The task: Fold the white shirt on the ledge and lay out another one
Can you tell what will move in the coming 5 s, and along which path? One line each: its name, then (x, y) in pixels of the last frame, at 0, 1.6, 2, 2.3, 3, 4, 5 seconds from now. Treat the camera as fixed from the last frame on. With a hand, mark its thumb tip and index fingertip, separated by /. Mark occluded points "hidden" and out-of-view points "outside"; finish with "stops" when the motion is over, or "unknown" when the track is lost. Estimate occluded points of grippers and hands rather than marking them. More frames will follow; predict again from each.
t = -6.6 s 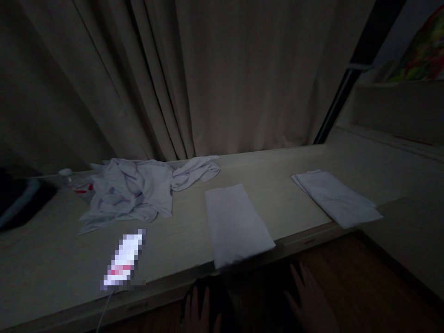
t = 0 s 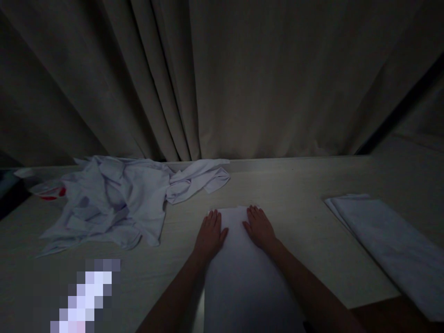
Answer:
right hand: (244, 222)/(248, 209) (202, 236)/(202, 221) (251, 321)/(244, 289) outside/(282, 307) (298, 317)/outside (288, 321)/outside (289, 325)/outside

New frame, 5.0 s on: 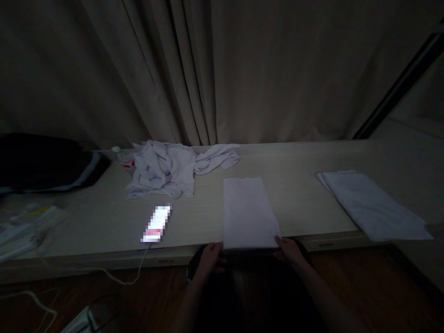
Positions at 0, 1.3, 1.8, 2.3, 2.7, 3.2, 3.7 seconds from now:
left hand: (223, 243)/(224, 246) (233, 258)/(227, 244) (224, 250)/(224, 240) (221, 239)/(219, 239) stops
right hand: (275, 236)/(274, 242) (277, 236)/(276, 239) (275, 235)/(274, 239) (262, 219)/(261, 216) (218, 218)/(213, 212) (212, 216)/(212, 203) (216, 197)/(221, 186)

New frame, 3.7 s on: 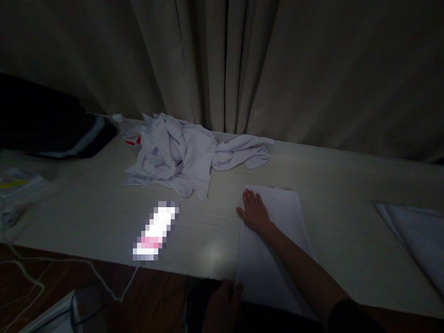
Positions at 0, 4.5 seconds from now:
folded white shirt: (273, 252) (288, 241)
left hand: (239, 282)/(239, 297) (309, 217)/(304, 200)
right hand: (238, 208)/(244, 193) (336, 290)/(332, 291)

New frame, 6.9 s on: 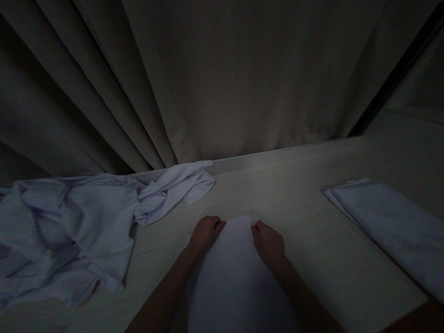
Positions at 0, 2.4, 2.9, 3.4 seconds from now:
folded white shirt: (236, 282) (251, 305) (248, 332) outside
left hand: (225, 222)/(223, 229) (273, 252)/(260, 223) outside/(223, 303) outside

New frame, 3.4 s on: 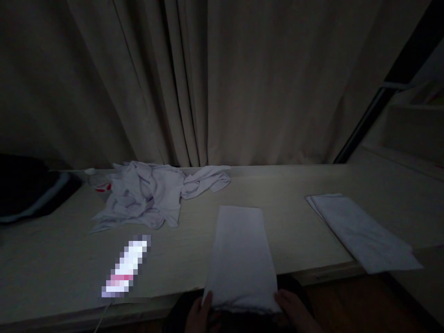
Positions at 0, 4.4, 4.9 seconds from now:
folded white shirt: (241, 259) (218, 278) (222, 290)
right hand: (275, 292)/(271, 302) (167, 272)/(172, 266) (165, 263)/(173, 260)

